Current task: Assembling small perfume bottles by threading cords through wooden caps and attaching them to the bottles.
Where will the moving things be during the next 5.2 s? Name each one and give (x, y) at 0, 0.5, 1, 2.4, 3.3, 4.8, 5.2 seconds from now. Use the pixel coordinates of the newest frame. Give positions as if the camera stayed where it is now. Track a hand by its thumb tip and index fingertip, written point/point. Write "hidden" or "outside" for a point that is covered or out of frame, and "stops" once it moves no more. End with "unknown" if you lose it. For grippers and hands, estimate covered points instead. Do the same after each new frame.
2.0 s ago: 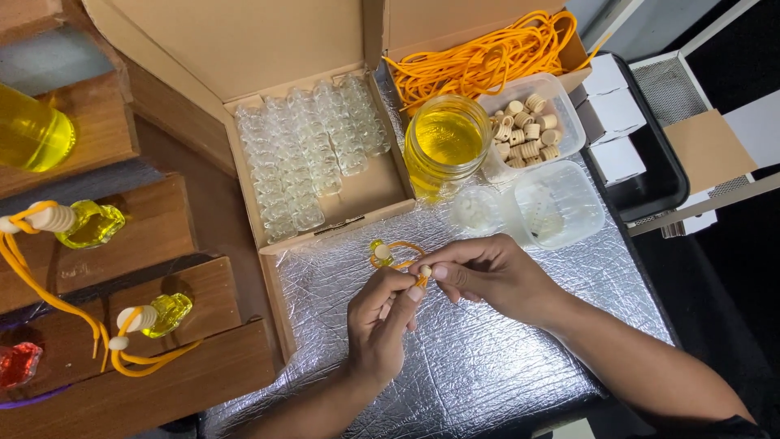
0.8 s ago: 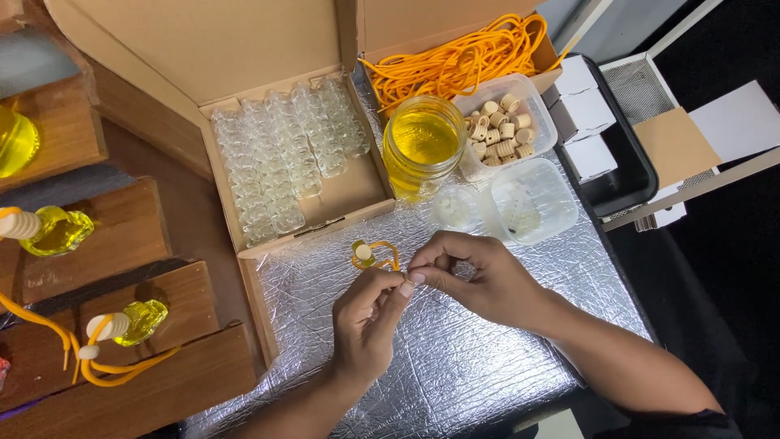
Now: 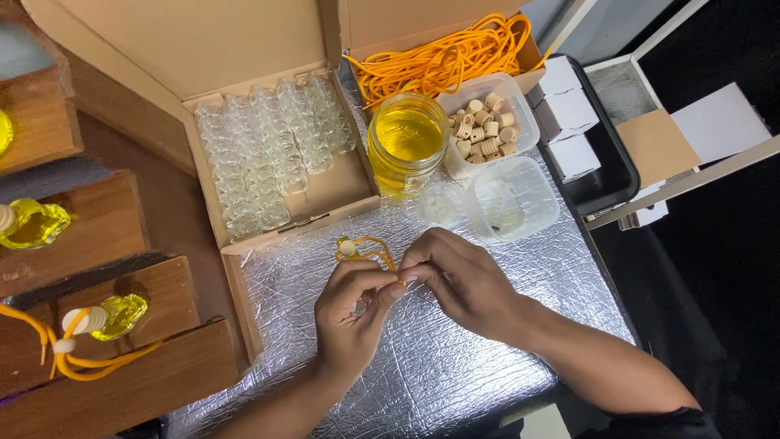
small yellow perfume bottle with wooden cap: (347, 250) (347, 250) (347, 250) (377, 251) (370, 247) stops
orange cord: (383, 252) (411, 270) (409, 322) (382, 307) (375, 313) (381, 318) (380, 327)
small wooden bead: hidden hidden (382, 261) hidden (372, 273) hidden (368, 268)
left hand: (399, 288)/(398, 280) (398, 290)/(397, 275) (383, 274)/(385, 257) (372, 279)/(362, 270) (368, 284)/(374, 285) (376, 298)/(388, 304) (340, 282)/(358, 279)
right hand: (411, 272)/(405, 272) (462, 254)/(458, 254) (440, 413)/(441, 394) (378, 260)/(370, 233) (377, 288)/(378, 287) (375, 255)/(374, 267) (368, 282)/(366, 285)

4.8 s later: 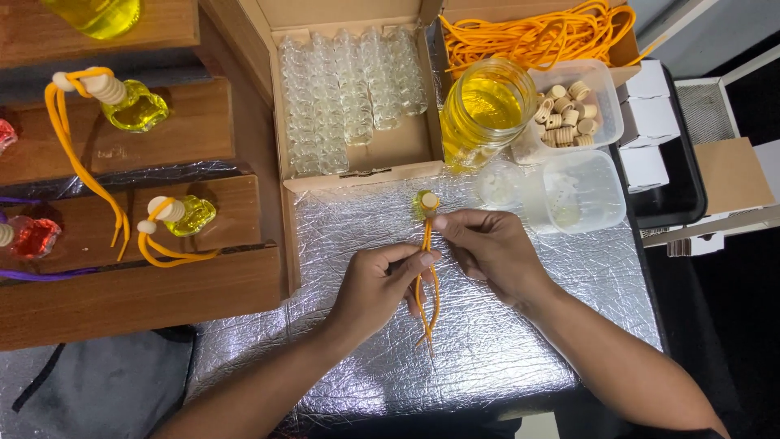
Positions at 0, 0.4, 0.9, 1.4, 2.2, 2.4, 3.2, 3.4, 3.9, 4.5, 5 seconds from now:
small yellow perfume bottle with wooden cap: (427, 204) (427, 204) (427, 204) (421, 233) (423, 239) (423, 233) (435, 217) (423, 227) (419, 234) (416, 229) (418, 217)
orange cord: (427, 280) (425, 287) (417, 292) (412, 276) (394, 283) (392, 283) (377, 206) (326, 212) (346, 211) (339, 212) (386, 218)
small wooden bead: hidden (424, 230) (413, 232) (411, 241) (410, 241) (410, 241) (424, 218) (410, 230) (404, 238) (404, 234) (406, 218)
left hand: (428, 259)/(435, 269) (397, 236)/(412, 238) (404, 237)/(413, 246) (403, 246)/(407, 251) (398, 250)/(401, 256) (401, 246)/(407, 249) (345, 215)/(356, 189) (379, 231)/(400, 215) (401, 236)/(401, 240) (397, 229)/(401, 235) (363, 233)/(387, 223)
right hand: (435, 218)/(429, 231) (422, 243)/(417, 246) (431, 249)/(432, 245) (420, 251)/(425, 223) (426, 250)/(421, 229) (426, 248)/(425, 227) (432, 233)/(437, 212) (424, 242)/(422, 221) (418, 246)/(415, 229) (420, 242)/(420, 222) (422, 227)/(420, 206)

